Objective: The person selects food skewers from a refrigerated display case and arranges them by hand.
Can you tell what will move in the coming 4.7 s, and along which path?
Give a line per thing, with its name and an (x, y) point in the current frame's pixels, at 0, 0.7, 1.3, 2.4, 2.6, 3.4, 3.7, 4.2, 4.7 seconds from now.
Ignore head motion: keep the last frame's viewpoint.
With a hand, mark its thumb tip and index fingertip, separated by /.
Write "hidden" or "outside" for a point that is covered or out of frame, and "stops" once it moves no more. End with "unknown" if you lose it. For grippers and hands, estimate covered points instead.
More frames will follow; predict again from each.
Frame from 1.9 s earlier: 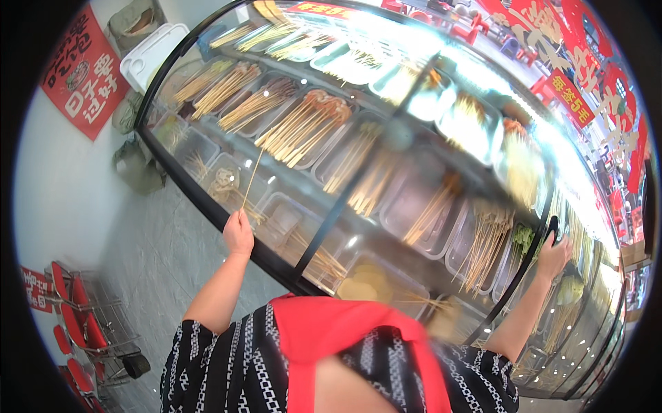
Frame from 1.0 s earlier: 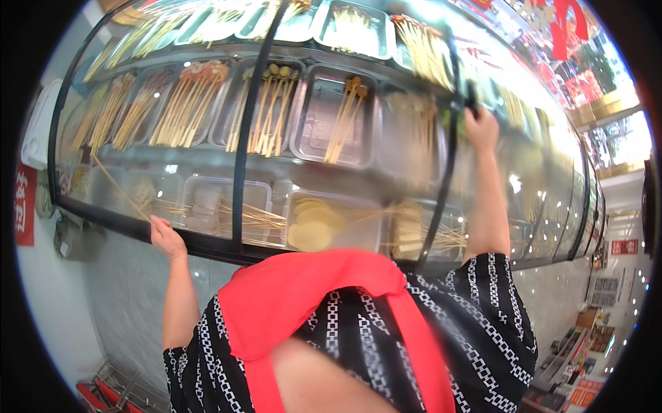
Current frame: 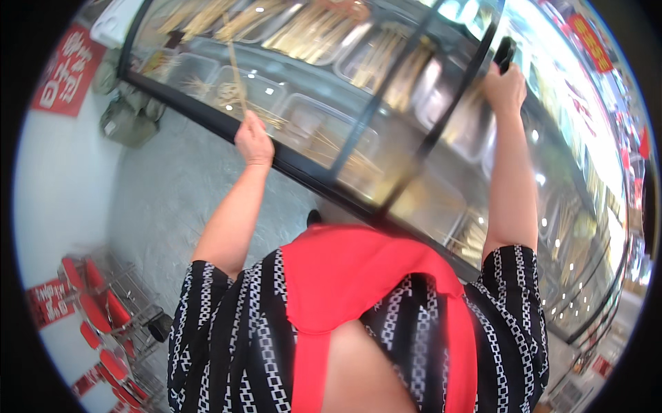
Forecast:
bare bamboo skewer: (236, 68) (233, 77) (267, 239) (148, 184) (133, 188) (117, 105) (142, 75) (168, 41) (171, 33)
black-framed sliding glass door: (540, 165) (531, 127) (530, 112) (560, 141) (567, 170) (563, 112) stops
left hand: (252, 111)/(262, 127) (247, 115)/(260, 131) (268, 282)/(275, 285) (163, 239)/(171, 233) (147, 233)/(156, 230) (117, 144)/(122, 141) (133, 107)/(139, 106) (143, 70)/(145, 72) (150, 58)/(149, 66)
right hand: (492, 65)/(507, 68) (454, 24)/(470, 29) (453, 21)/(466, 25) (467, 30)/(486, 37) (475, 37)/(493, 46) (451, 36)/(484, 57) (432, 26)/(460, 39) (420, 30)/(442, 36) (408, 25)/(428, 28)

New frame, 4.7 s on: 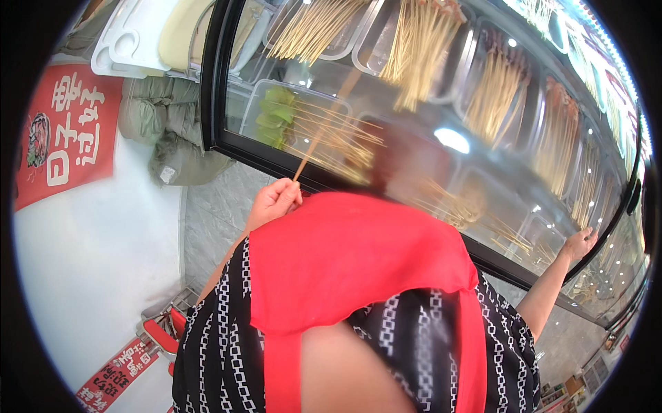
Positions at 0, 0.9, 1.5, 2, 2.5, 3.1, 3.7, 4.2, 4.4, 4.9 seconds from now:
bare bamboo skewer: (326, 126) (234, 183) (247, 159) (255, 155) (257, 151) (257, 147) (255, 145) (249, 149) (235, 156) (246, 133)
bare bamboo skewer: hidden hidden hidden hidden hidden hidden hidden hidden (285, 101) (238, 120)
black-framed sliding glass door: (465, 98) (463, 29) (551, 114) (574, 151) stops
bunch of green vegetable skewers: (308, 124) (308, 124) (308, 124) (308, 124) (298, 130) (293, 128) (282, 123) (263, 125) stops
left hand: (294, 183)/(298, 201) (255, 233)/(269, 241) (261, 219)/(274, 230) (263, 215)/(275, 228) (264, 211)/(277, 224) (262, 207)/(275, 220) (262, 206)/(275, 218) (260, 209)/(273, 219) (255, 212)/(269, 219) (268, 185)/(285, 180)
right hand: (590, 226)/(598, 229) outside outside/(487, 2) (350, 136)/(363, 107) (332, 172)/(354, 170) (342, 177)/(348, 176) (341, 158)/(346, 158) (319, 116)/(316, 114) (314, 111)/(315, 111) (252, 142)/(257, 143)

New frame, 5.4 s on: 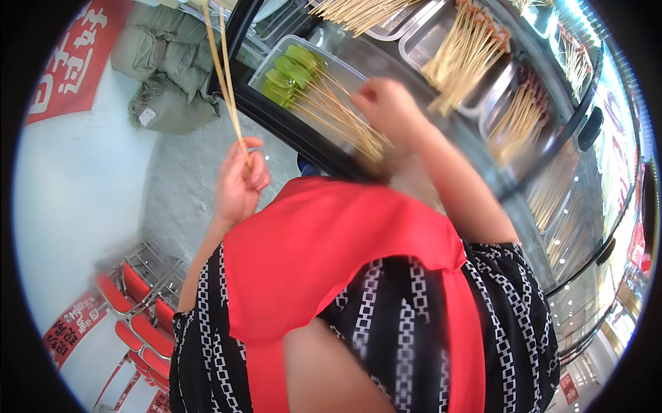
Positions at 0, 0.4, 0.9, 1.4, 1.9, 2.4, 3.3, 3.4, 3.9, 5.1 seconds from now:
bare bamboo skewer: (221, 77) (251, 99) (247, 103) (243, 103) (241, 103) (239, 103) (246, 103) (241, 100) (251, 90) (254, 88)
bare bamboo skewer: (229, 74) (261, 91) (252, 98) (247, 99) (243, 101) (242, 101) (251, 99) (245, 98) (254, 89) (256, 88)
bunch of green vegetable skewers: (316, 95) (312, 93) (312, 89) (318, 86) (308, 75) (320, 86) (314, 86) (312, 86) (319, 94) (319, 94)
left hand: (240, 147)/(260, 142) (251, 166)/(268, 168) (250, 170)/(266, 173) (248, 170)/(264, 173) (246, 170)/(261, 171) (246, 172)/(261, 172) (248, 166)/(262, 168) (244, 167)/(258, 169) (244, 162)/(259, 165) (245, 153)/(259, 157)
right hand: (351, 102)/(364, 98) (357, 150)/(372, 127) (346, 140)/(346, 137) (367, 144)/(371, 144) (368, 124)/(369, 116) (375, 121)/(370, 99) (349, 129)/(357, 109) (349, 121)/(356, 106) (438, 162)/(437, 152) (423, 175)/(420, 174)

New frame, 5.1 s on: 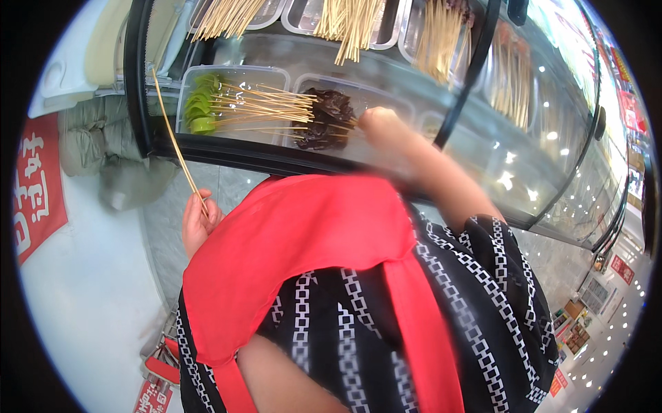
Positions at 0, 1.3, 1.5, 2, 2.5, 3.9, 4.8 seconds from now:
bare bamboo skewer: (173, 138) (153, 145) (139, 167) (143, 141) (137, 189) (286, 92) (503, 243)
bare bamboo skewer: (174, 137) (157, 141) (147, 163) (146, 135) (144, 181) (288, 93) (503, 244)
black-framed sliding glass door: (533, 98) (538, 105) (540, 95) (515, 79) (475, 36) (463, 32) (463, 32)
bunch of dark wood-ear mushroom skewers: (336, 120) (348, 133) (348, 133) (348, 133) (348, 133) (348, 133) hidden
left hand: (194, 196)/(208, 191) (189, 203)/(200, 203) (191, 217)/(199, 214) (175, 197)/(190, 193) (184, 226)/(202, 234) (263, 169)/(274, 175) (488, 247)/(483, 246)
right hand: (370, 127)/(367, 127) outside outside outside outside (498, 163)/(492, 156) (464, 264)/(463, 256)

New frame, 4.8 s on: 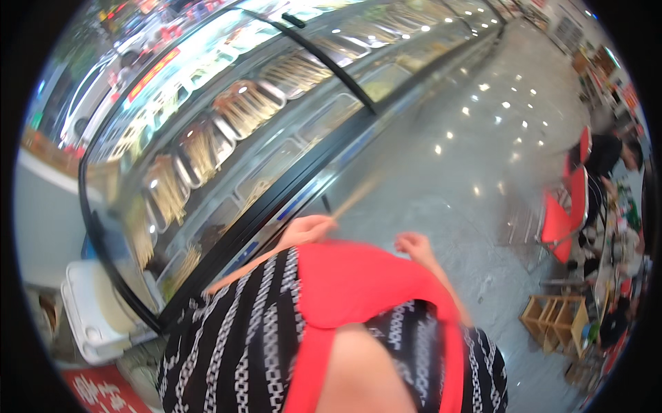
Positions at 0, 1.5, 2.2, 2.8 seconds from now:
bare bamboo skewer: (352, 199) (536, 104) (551, 89) (550, 74)
bare bamboo skewer: (354, 199) (537, 105) (552, 90) (550, 74)
left hand: (332, 224)/(339, 227) (504, 94)/(506, 99) (534, 88)/(533, 91) (533, 70)/(533, 73)
right hand: (403, 241)/(399, 236) (530, 100)/(525, 99) (541, 87)/(538, 87) (545, 73)/(543, 72)

